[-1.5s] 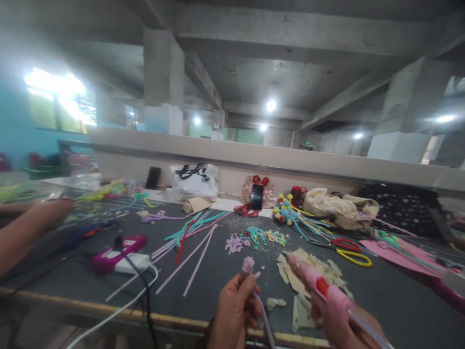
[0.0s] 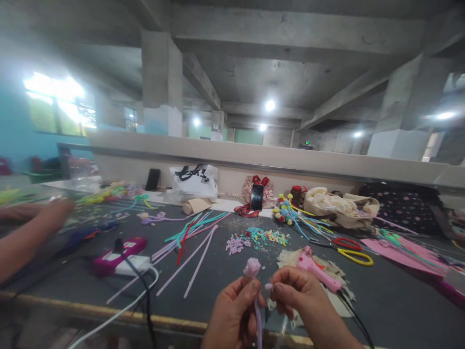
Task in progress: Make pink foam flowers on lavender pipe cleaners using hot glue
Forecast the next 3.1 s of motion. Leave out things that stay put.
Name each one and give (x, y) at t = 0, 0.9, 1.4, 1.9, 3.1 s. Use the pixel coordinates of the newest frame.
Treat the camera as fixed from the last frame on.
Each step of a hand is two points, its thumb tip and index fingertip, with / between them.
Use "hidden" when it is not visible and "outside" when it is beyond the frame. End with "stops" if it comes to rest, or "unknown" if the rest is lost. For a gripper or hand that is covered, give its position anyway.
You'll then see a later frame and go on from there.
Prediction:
lavender pipe cleaner with pink foam flower: (256, 302) (262, 303) (261, 307) (262, 307) (264, 310)
right hand: (271, 286)/(271, 295) (275, 282)/(275, 292) (271, 296)/(271, 306) (271, 292)/(268, 284) (267, 284)/(271, 297)

